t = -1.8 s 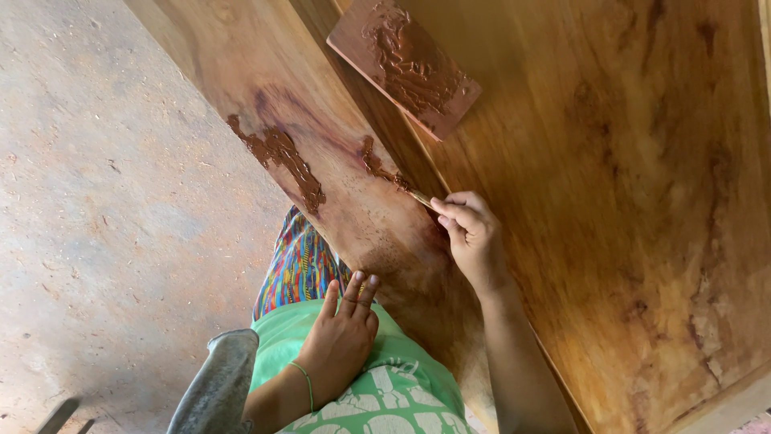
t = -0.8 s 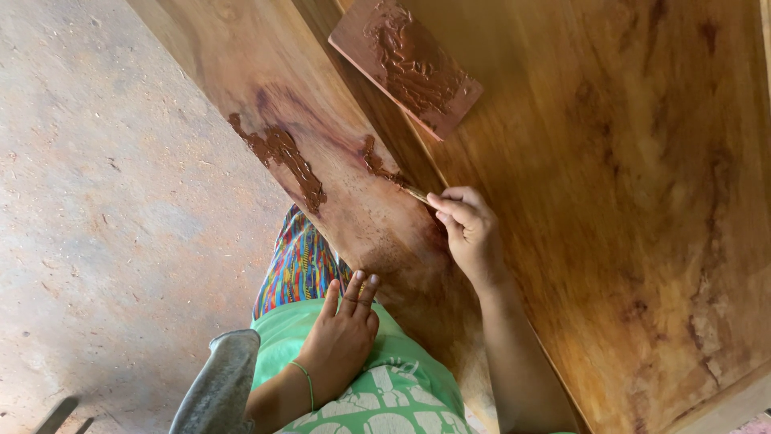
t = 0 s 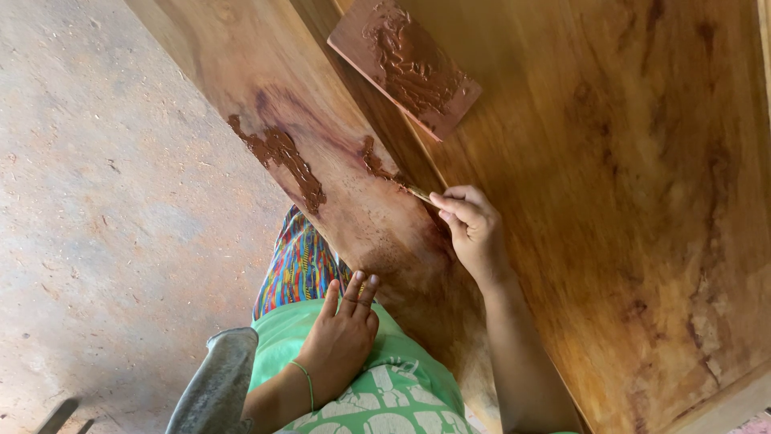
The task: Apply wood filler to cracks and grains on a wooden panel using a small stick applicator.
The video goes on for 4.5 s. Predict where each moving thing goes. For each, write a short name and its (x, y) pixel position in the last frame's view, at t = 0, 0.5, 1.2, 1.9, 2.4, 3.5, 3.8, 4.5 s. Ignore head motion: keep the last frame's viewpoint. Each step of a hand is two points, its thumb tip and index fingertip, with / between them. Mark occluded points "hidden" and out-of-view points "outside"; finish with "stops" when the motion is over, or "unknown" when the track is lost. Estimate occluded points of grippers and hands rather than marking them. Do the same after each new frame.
small wooden stick applicator: (426, 198) (435, 201) (434, 196) (437, 198) (435, 204) (437, 188) stops
right hand: (441, 210)/(432, 196) (448, 211)/(441, 196) (451, 205)/(441, 192) (456, 205)/(445, 193) (455, 210)/(442, 198) (456, 187)/(446, 186) (453, 184)/(445, 187) (462, 188)/(450, 187)

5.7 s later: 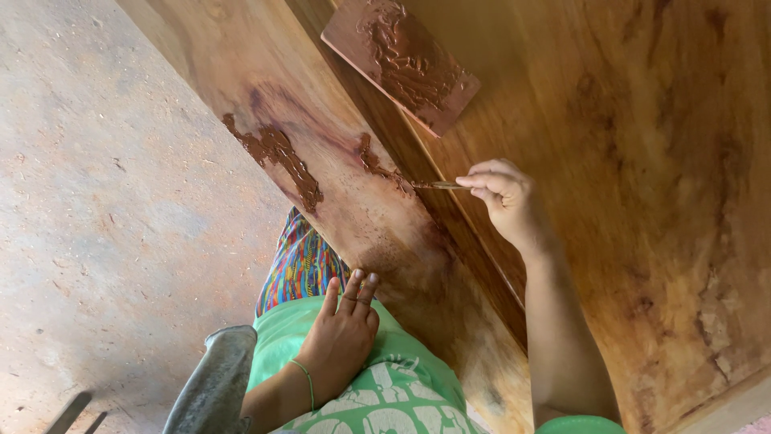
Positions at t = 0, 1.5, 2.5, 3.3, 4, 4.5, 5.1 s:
small wooden stick applicator: (448, 186) (433, 181) (429, 185) (423, 168) (423, 175) (418, 174) (413, 156)
right hand: (473, 187)/(460, 180) (459, 179)/(440, 175) (447, 186)/(431, 176) (450, 171)/(431, 160) (441, 174)/(430, 172) (443, 177)/(426, 168) (433, 165)/(416, 148)

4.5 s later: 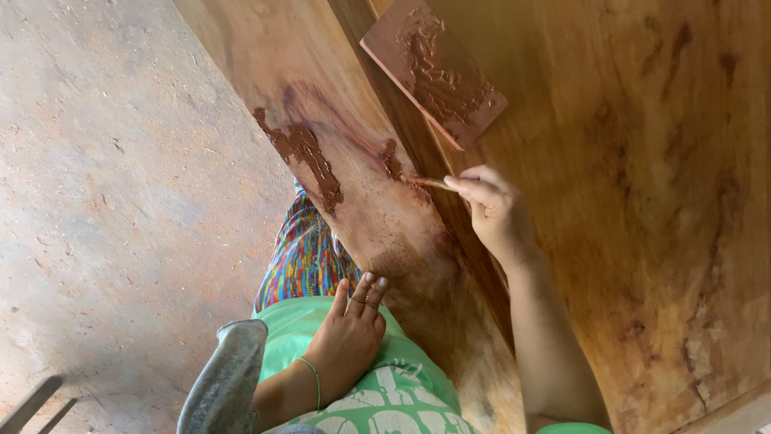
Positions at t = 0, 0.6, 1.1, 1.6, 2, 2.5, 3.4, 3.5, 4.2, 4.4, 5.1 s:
small wooden stick applicator: (438, 183) (436, 165) (420, 167) (418, 169) (424, 168) (427, 170) (357, 194) (355, 183) (356, 177) (355, 183) (359, 195)
right hand: (462, 188)/(448, 178) (454, 176)/(440, 158) (448, 181)/(431, 163) (447, 182)/(430, 166) (450, 177)/(435, 163) (454, 180)/(438, 166) (376, 215)/(367, 195) (376, 205)/(366, 182) (378, 197)/(365, 177) (380, 202)/(363, 182) (384, 205)/(362, 191)

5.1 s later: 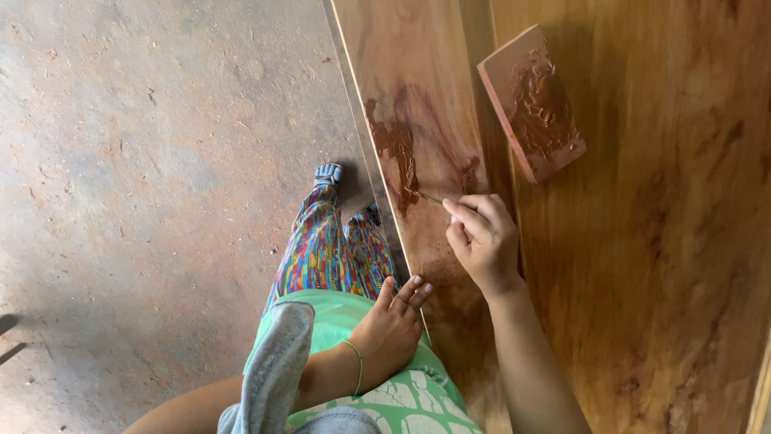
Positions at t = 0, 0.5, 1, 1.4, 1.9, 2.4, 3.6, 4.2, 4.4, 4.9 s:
small wooden stick applicator: (440, 203) (441, 203) (436, 209) (416, 197) (412, 195) (416, 197) (483, 162) (564, 161) (561, 159) (544, 156)
right hand: (459, 217)/(446, 199) (461, 216)/(452, 200) (454, 216)/(442, 202) (438, 212)/(424, 197) (435, 213)/(421, 196) (439, 212)/(426, 195) (491, 169)/(486, 155) (567, 189)/(573, 168) (561, 182)/(569, 161) (548, 186)/(550, 164)

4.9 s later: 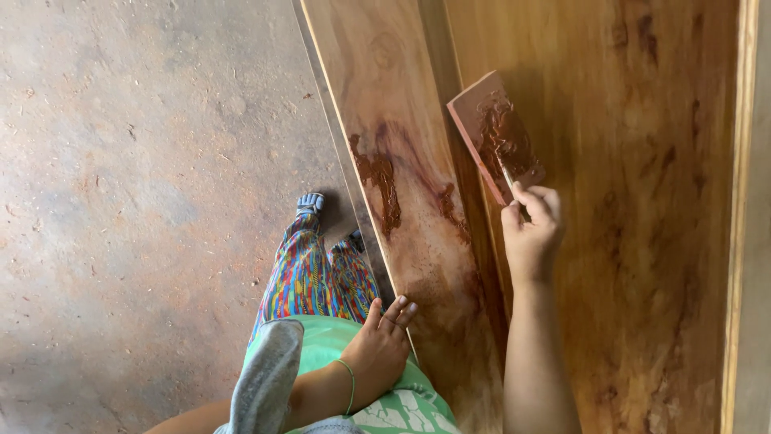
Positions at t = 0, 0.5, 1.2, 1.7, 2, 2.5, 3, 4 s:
small wooden stick applicator: (510, 180) (522, 206) (591, 384) outside outside outside outside (507, 200)
rectangular palette block with brown wood filler: (495, 137) (495, 137) (495, 137) (495, 137) (495, 137) (495, 137) (495, 137) (475, 133)
left hand: (398, 353)/(400, 327) (394, 350)/(398, 322) (403, 361)/(401, 351) (380, 349)/(373, 340) (382, 348)/(380, 334) (375, 321)/(380, 309) (374, 46)/(377, 38) (444, 41)/(435, 45)
right hand: (515, 205)/(515, 186) (525, 230)/(527, 209) (597, 396)/(601, 379) outside outside outside outside (511, 194)/(512, 188)

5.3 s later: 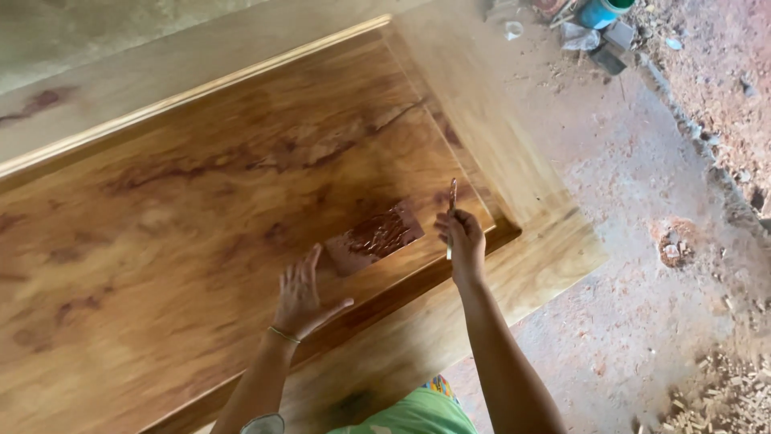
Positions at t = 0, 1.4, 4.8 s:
small wooden stick applicator: (452, 217) (416, 240) (539, 179)
rectangular palette block with brown wood filler: (375, 237) (360, 237) (318, 286)
left hand: (355, 307)/(318, 245) (343, 284)/(313, 247) (213, 327)/(196, 317)
right hand: (451, 220)/(451, 214) (419, 255)/(418, 244) (548, 187)/(547, 179)

